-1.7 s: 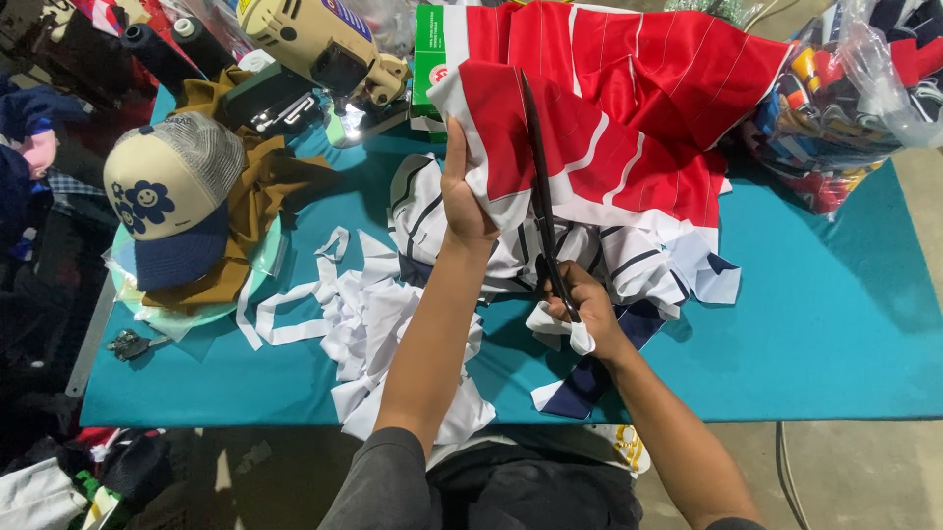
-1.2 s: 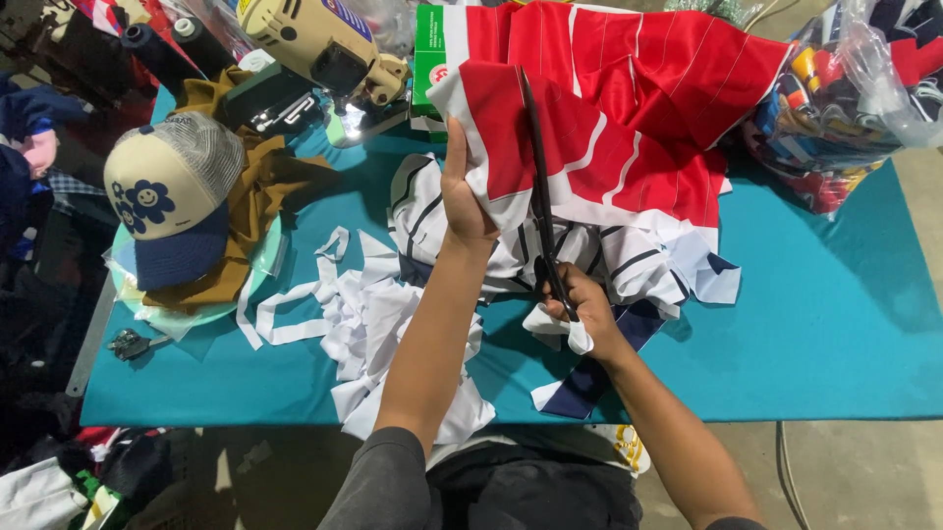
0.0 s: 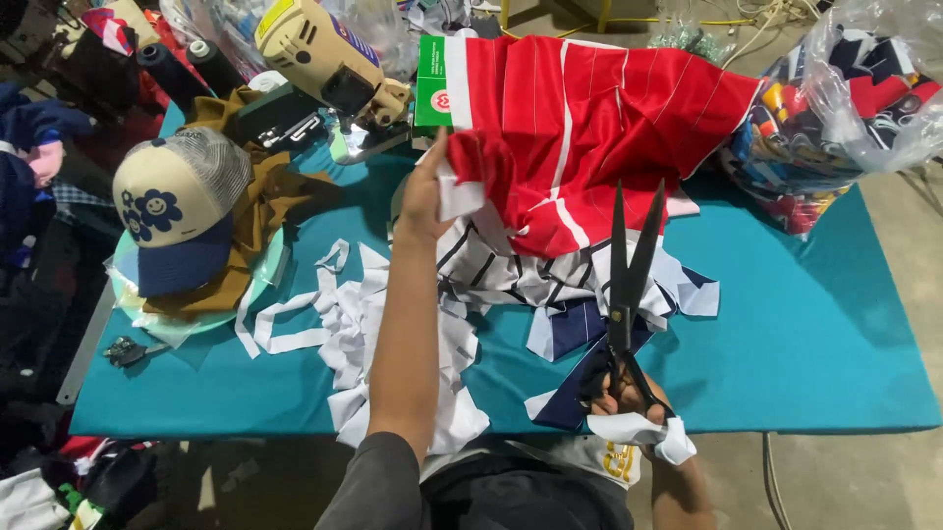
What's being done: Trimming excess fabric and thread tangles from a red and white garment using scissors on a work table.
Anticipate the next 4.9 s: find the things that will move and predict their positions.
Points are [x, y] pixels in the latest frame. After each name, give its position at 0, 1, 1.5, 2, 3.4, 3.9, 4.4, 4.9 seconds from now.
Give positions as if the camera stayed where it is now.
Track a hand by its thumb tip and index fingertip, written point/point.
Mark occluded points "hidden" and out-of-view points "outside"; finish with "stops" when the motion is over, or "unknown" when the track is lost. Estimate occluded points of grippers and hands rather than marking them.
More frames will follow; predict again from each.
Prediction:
large black scissors: [620, 317] [590, 332] [584, 333] [553, 267] [527, 242] [542, 235] stops
left hand: [438, 129]/[472, 133] [505, 166]/[514, 155] [501, 168]/[511, 154] [518, 160]/[530, 155] [512, 169]/[474, 151] [513, 215]/[497, 174] [493, 150]/[491, 151] [493, 148]/[489, 139]
right hand: [658, 411]/[606, 388] [623, 427]/[582, 405] [618, 431]/[578, 406] [576, 355]/[540, 337] [557, 289]/[533, 293] [598, 271]/[549, 282] [570, 287]/[534, 292] [579, 285]/[544, 288]

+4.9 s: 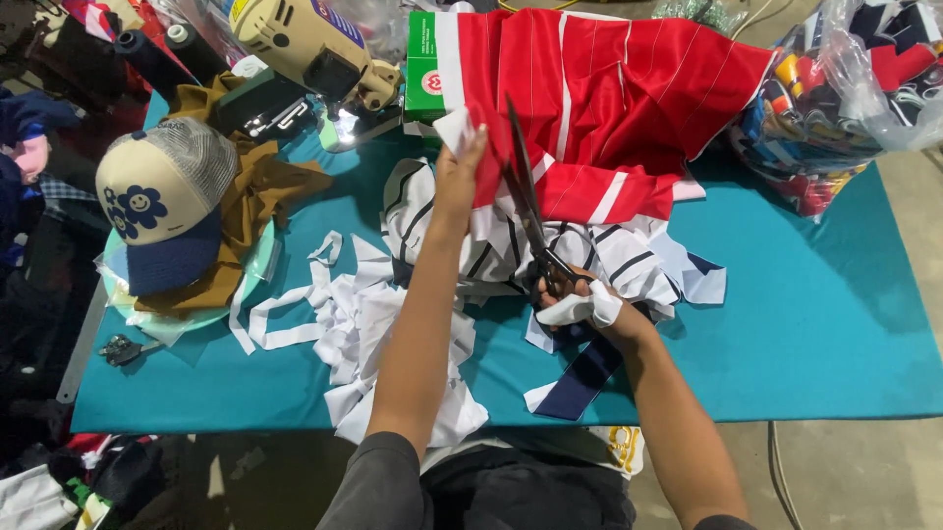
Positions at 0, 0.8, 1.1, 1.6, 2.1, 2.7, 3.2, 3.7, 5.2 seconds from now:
large black scissors: [532, 224] [518, 228] [530, 220] [528, 219] [548, 234] [551, 225] [546, 224] stops
left hand: [484, 132]/[480, 123] [461, 127]/[469, 138] [476, 126]/[482, 135] [485, 136]/[492, 139] [457, 133]/[487, 140] [538, 176]/[531, 133] [514, 148]/[512, 109] [502, 146]/[502, 106] [496, 143]/[510, 115]
right hand: [576, 276]/[540, 279] [546, 281]/[522, 283] [550, 274]/[525, 287] [548, 301]/[528, 292] [547, 323]/[534, 294] [553, 310]/[542, 294] [550, 313]/[544, 299] [541, 308]/[542, 297] [536, 298]/[547, 290]

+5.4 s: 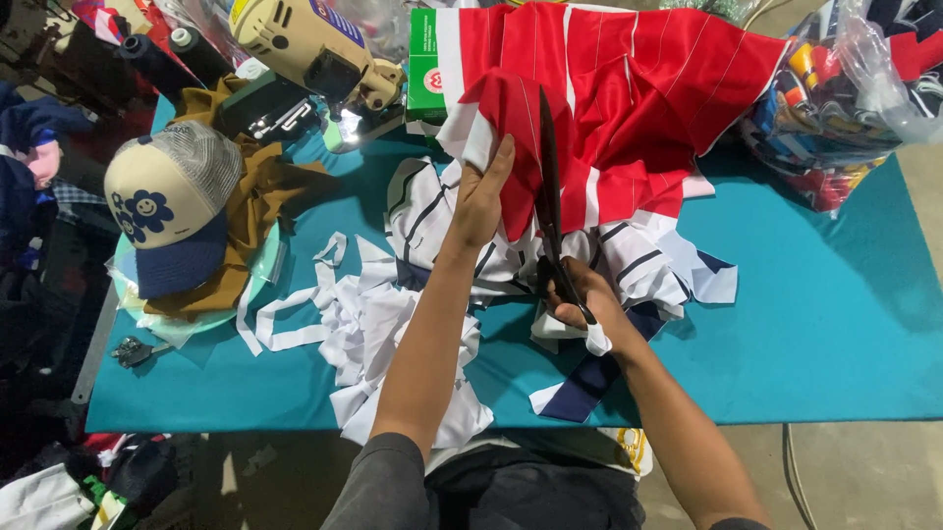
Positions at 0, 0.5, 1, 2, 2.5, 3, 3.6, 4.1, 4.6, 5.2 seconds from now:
large black scissors: [551, 221] [556, 221] [555, 221] [555, 215] [555, 216] [560, 242] [551, 313] [560, 318] stops
red and white pinstriped garment: [603, 112] [603, 112] [601, 113] [603, 110] [604, 111] [600, 114] [579, 121] [593, 121] [591, 130] [589, 147]
left hand: [502, 144]/[514, 115] [524, 163]/[535, 128] [518, 165]/[533, 135] [519, 162]/[537, 137] [517, 160]/[536, 142] [480, 137]/[487, 118] [479, 141]/[469, 116] [488, 149]/[477, 113] [439, 116]/[440, 108] [413, 233]/[425, 226]
right hand: [542, 311]/[545, 290] [547, 307]/[547, 292] [546, 303]/[547, 290] [544, 294]/[553, 291] [544, 292]/[554, 305] [564, 328]/[577, 300] [605, 316]/[613, 285] [589, 221]/[596, 217] [607, 217]/[605, 206] [700, 224]/[684, 219]

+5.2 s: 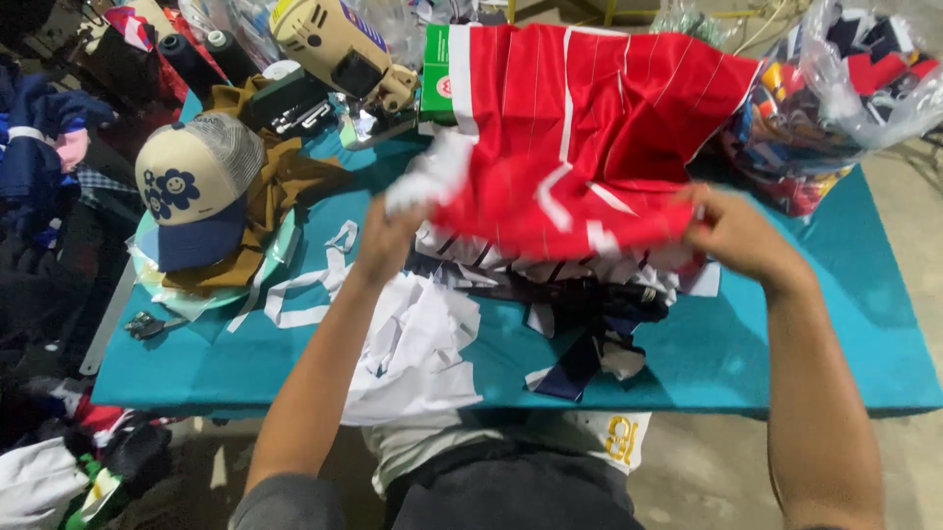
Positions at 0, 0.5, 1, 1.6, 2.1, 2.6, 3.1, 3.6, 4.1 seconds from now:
large black scissors: [567, 294] [567, 294] [567, 294] [551, 293] [554, 299] [570, 285] [615, 307] [583, 288] [558, 290]
red and white pinstriped garment: [586, 144] [586, 143] [581, 127] stops
pile of white fabric scraps: [410, 342] [410, 342] [414, 326] [410, 317] stops
left hand: [430, 212]/[440, 208] [463, 173]/[462, 187] [502, 140]/[490, 149] [486, 196]/[474, 165] [480, 160]/[474, 166] [487, 203]/[483, 165] [459, 160]/[461, 157] [495, 119]/[492, 113] [512, 140]/[492, 119]
right hand: [684, 219]/[669, 216] [748, 160]/[718, 130] [426, 383]/[435, 391] [571, 305]/[572, 289] [616, 353]/[618, 304] [632, 323]/[623, 311] [667, 362]/[670, 365] [628, 365]/[588, 352] [593, 371]/[559, 358]

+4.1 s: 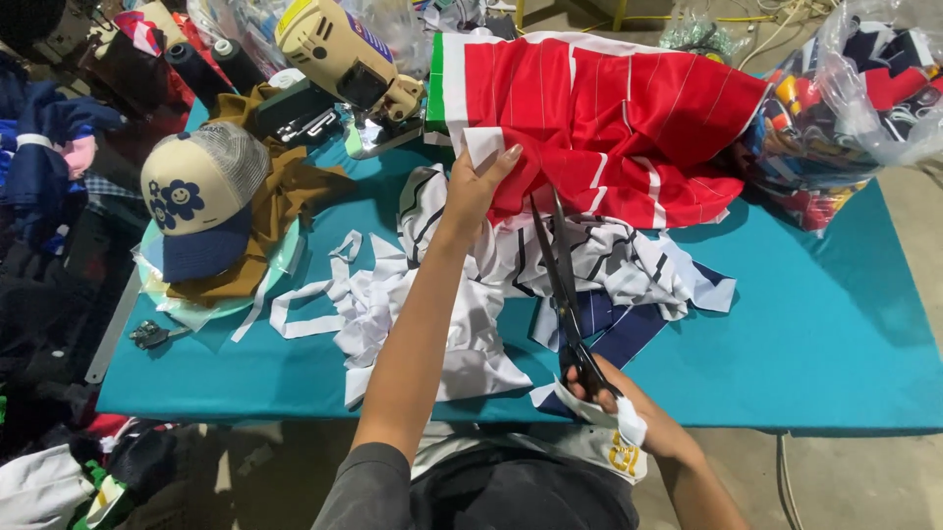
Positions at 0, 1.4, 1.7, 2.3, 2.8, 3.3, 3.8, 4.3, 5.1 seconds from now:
large black scissors: [566, 309] [542, 231] [548, 226] [543, 221] [545, 221] [534, 230] [539, 226] stops
left hand: [520, 152]/[500, 128] [485, 154]/[504, 155] [505, 146]/[523, 140] [489, 128]/[505, 121] [495, 144]/[499, 136] [502, 139]/[504, 153] [471, 126]/[498, 136] [478, 126]/[494, 127] [485, 133]/[494, 119]
right hand: [600, 391]/[565, 374] [568, 284]/[542, 305] [556, 293]/[544, 294] [548, 300]/[544, 303] [556, 296]/[541, 299] [564, 286]/[536, 306] [550, 303]/[543, 303] [544, 312]/[545, 302] [542, 309]/[551, 296]

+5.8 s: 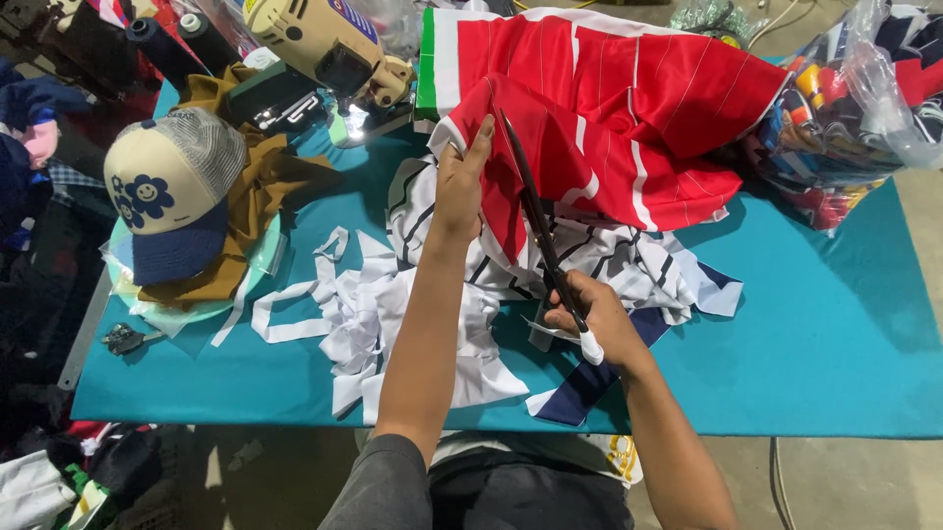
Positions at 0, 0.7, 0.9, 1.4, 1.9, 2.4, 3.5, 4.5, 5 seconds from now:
large black scissors: [544, 238] [542, 236] [544, 236] [548, 235] [553, 225] [551, 226] [558, 225] [581, 309] [581, 309]
left hand: [480, 129]/[493, 114] [485, 129]/[492, 112] [487, 129]/[494, 115] [490, 130]/[507, 119] [519, 133]/[535, 131] [521, 136]/[535, 129] [501, 129]/[527, 129] [506, 161]/[515, 139] [483, 42]/[452, 52]
right hand: [539, 314]/[550, 302] [540, 307]/[552, 305] [541, 306]/[553, 306] [540, 319]/[550, 308] [543, 304]/[554, 301] [542, 299]/[553, 301] [552, 309]/[563, 305] [613, 250]/[614, 216] [638, 196]/[647, 196]

